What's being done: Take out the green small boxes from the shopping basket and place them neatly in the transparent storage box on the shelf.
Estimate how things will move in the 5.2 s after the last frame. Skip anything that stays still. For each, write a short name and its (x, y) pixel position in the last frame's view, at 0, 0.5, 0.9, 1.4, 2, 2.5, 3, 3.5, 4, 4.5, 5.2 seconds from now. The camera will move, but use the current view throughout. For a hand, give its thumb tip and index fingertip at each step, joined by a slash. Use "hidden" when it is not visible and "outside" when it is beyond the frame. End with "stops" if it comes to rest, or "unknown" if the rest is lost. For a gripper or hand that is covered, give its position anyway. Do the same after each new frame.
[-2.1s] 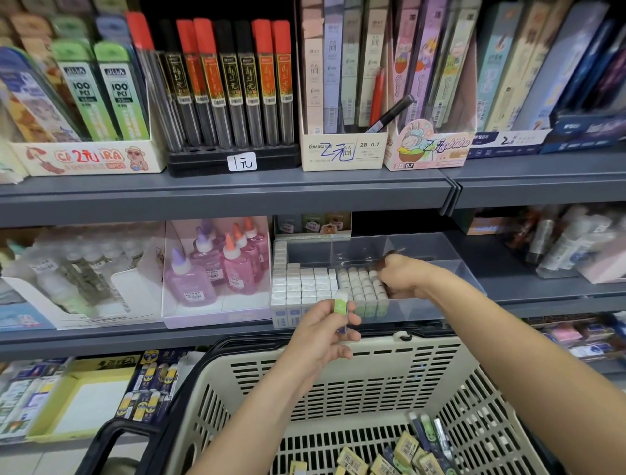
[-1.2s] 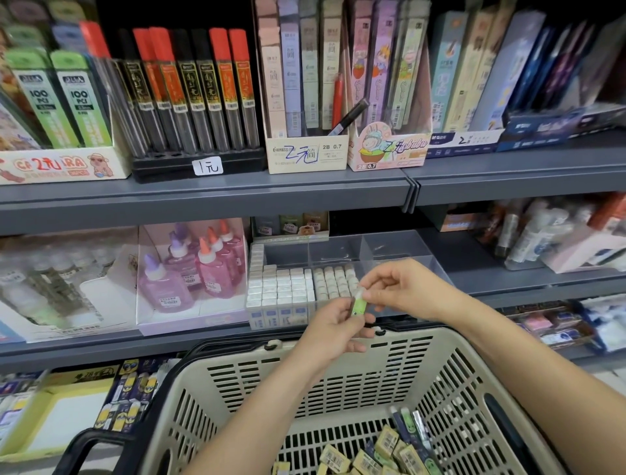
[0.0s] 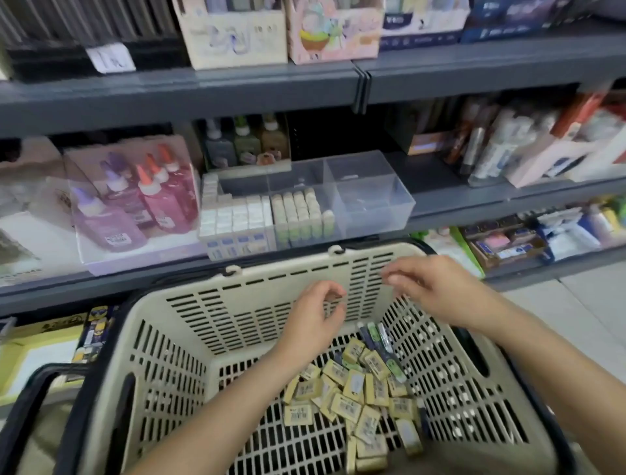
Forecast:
bunch of small green boxes: hidden hidden hidden hidden (311, 348) (303, 356) (291, 365) (299, 374) (302, 371) (306, 361) (301, 293)
left hand: (344, 300)/(351, 291) (381, 363)/(387, 342) (323, 387)/(334, 380) (319, 370)/(314, 352) (319, 350)/(318, 339) (311, 353)/(309, 347) (301, 347)/(311, 349) (315, 350)/(322, 359) (315, 350)/(318, 357) (318, 338)/(319, 339) (317, 285)/(318, 275)
right hand: (386, 276)/(373, 270) (421, 380)/(415, 379) (406, 396)/(392, 359) (348, 381)/(351, 368) (338, 333)/(341, 332) (318, 353)/(323, 350) (319, 404)/(336, 399) (315, 369)/(315, 362) (363, 346)/(372, 326) (309, 355)/(315, 344) (332, 235)/(336, 230)

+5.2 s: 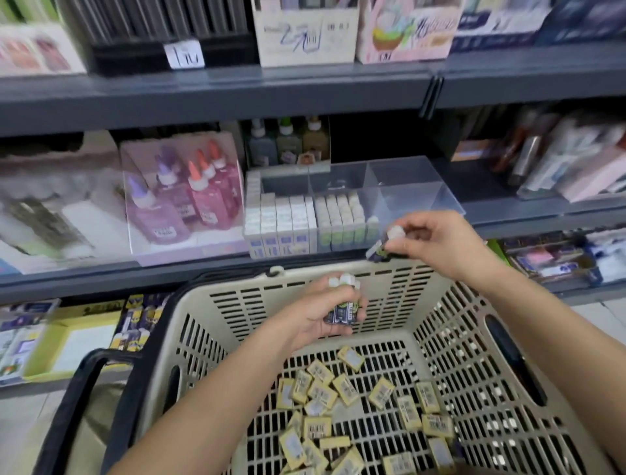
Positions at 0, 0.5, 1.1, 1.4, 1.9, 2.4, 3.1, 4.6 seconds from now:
bunch of small green boxes: (343, 302) (327, 262) (327, 255) (339, 254) (326, 247) (325, 249) (334, 242) (338, 249)
small green box with white tip: (384, 245) (374, 205) (370, 217) hidden hidden hidden hidden hidden
small green box with white tip: hidden hidden hidden hidden (384, 187) (368, 213) (370, 215) hidden
left hand: (361, 295)/(362, 285) (345, 253)/(344, 240) (350, 245)/(345, 237) (371, 250)/(361, 237) (341, 238)/(343, 233) (338, 241)/(340, 235) (348, 238)/(352, 229) (360, 240)/(365, 234)
right hand: (382, 246)/(387, 241) (373, 200)/(369, 203) (370, 203)/(371, 213) (341, 229)/(343, 230) (384, 176)/(385, 174) (365, 204)/(361, 204) (365, 198)/(356, 197) (348, 231)/(341, 230)

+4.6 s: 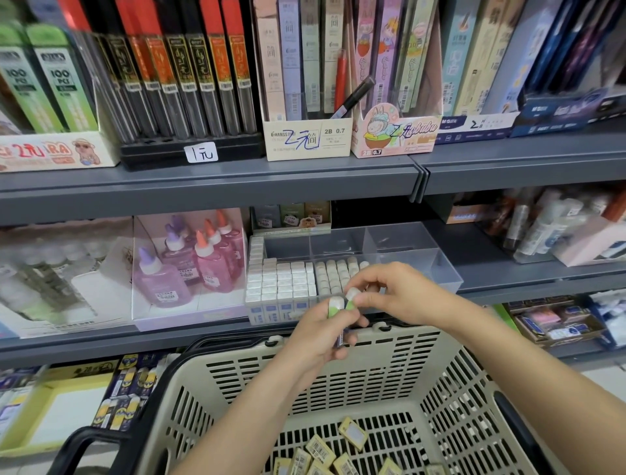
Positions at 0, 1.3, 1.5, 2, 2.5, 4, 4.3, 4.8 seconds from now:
small green box with white tip: hidden (324, 318) (325, 317) (326, 317) (346, 313) (380, 277) (384, 295) (384, 296)
left hand: (360, 309)/(364, 303) (339, 310)/(344, 305) (340, 314)/(346, 307) (340, 316)/(347, 309) (355, 313)/(364, 306) (323, 303)/(320, 284) (329, 308)/(328, 291) (422, 448)/(427, 441)
right hand: (348, 300)/(341, 298) (364, 249)/(363, 245) (362, 251)/(361, 248) (368, 248)/(366, 250) (365, 267)/(363, 272) (378, 265)/(374, 266) (380, 283)/(376, 281) (431, 415)/(431, 411)

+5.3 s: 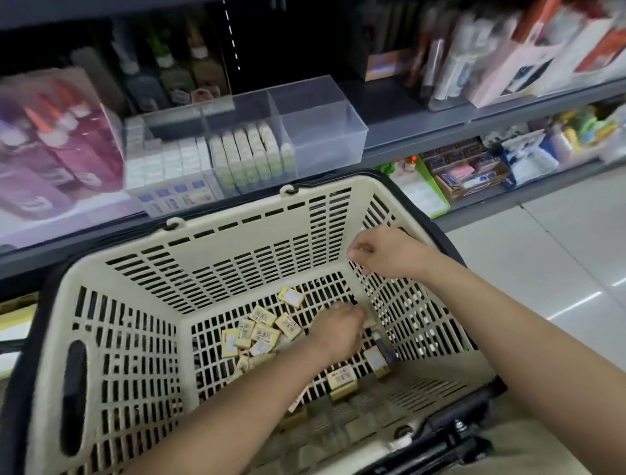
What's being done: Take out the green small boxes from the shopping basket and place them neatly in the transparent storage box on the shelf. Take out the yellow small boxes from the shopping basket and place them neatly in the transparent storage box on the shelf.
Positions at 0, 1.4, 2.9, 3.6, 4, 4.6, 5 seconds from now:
small green box with white tip: hidden (282, 233) (287, 146) hidden hidden hidden hidden
small yellow box with barcode: hidden (299, 314) (299, 314) (299, 314) (303, 315) (302, 306) (311, 297)
left hand: (356, 335)/(359, 320) (251, 207)/(249, 209) (220, 195)/(188, 156) (256, 273)/(257, 265) (271, 302)/(271, 293) (282, 323)/(279, 309) (284, 333)/(285, 310)
right hand: (347, 249)/(347, 256) (280, 233)/(278, 221) (288, 135)/(281, 142) (293, 299)/(296, 297) (314, 318)/(308, 305) (305, 307)/(304, 296) (310, 295)/(307, 287)

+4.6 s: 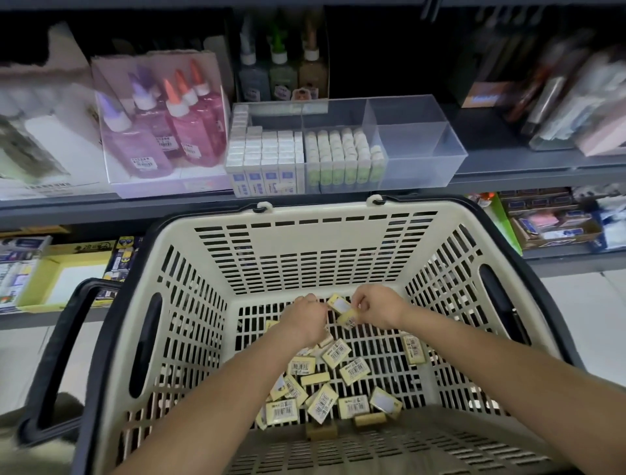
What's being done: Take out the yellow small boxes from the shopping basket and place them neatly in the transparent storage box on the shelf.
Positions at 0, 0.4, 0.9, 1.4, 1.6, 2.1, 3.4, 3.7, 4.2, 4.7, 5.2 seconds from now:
small yellow box with barcode: (348, 318) (363, 311) (376, 244) (396, 158) (392, 173) hidden (393, 173) stops
small yellow box with barcode: hidden hidden (339, 269) (349, 182) (351, 181) (381, 163) (394, 157) stops
left hand: (323, 329)/(322, 314) (323, 340)/(328, 317) (341, 270)/(337, 265) (355, 182)/(353, 167) (357, 179)/(353, 164) (375, 167)/(375, 156) (294, 305)/(291, 300) (287, 332)/(279, 319) (290, 299)/(284, 301) (298, 297)/(294, 299) (292, 303)/(289, 297)
right hand: (351, 319)/(351, 308) (363, 308)/(360, 300) (377, 243)/(376, 235) (396, 151)/(388, 150) (395, 151)/(385, 159) (389, 151)/(386, 143) (323, 287)/(320, 288) (317, 315)/(306, 299) (301, 317)/(298, 289) (288, 320)/(289, 289) (298, 347)/(312, 341)

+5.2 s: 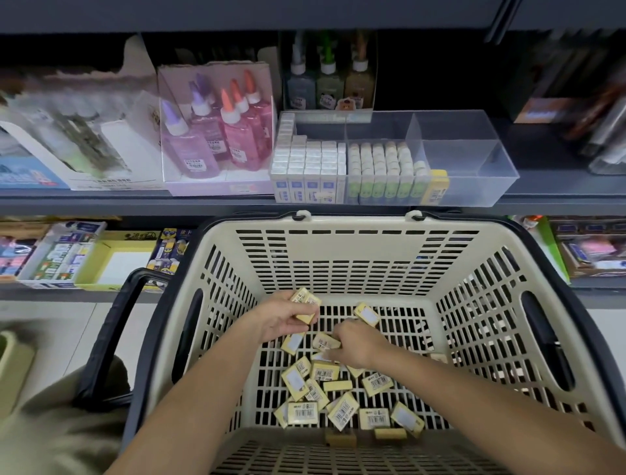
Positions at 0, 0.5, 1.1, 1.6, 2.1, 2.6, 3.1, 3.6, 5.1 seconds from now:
bunch of small yellow boxes: (305, 305) (336, 310) (329, 297) (366, 231) (376, 182) (387, 176) (381, 176) (384, 172) (408, 179)
small yellow box with barcode: (367, 314) (366, 313) (364, 310) (425, 228) (438, 162) (437, 165) (435, 167) hidden hidden
small yellow box with barcode: hidden hidden hidden hidden hidden (410, 184) (451, 136) (434, 161) hidden
left hand: (321, 309)/(318, 302) (347, 320)/(350, 306) (337, 305)/(334, 291) (376, 239)/(374, 214) (383, 188)/(377, 168) (403, 182)/(397, 164) (392, 173)/(397, 169) (395, 172)/(392, 165) (412, 181)/(414, 165)
right hand: (323, 352)/(336, 348) (345, 310)/(350, 304) (367, 309)/(369, 305) (436, 220)/(429, 212) (438, 161)/(434, 160) (431, 145)/(430, 164) (458, 130)/(456, 125) (444, 139)/(436, 151) (434, 148)/(429, 153)

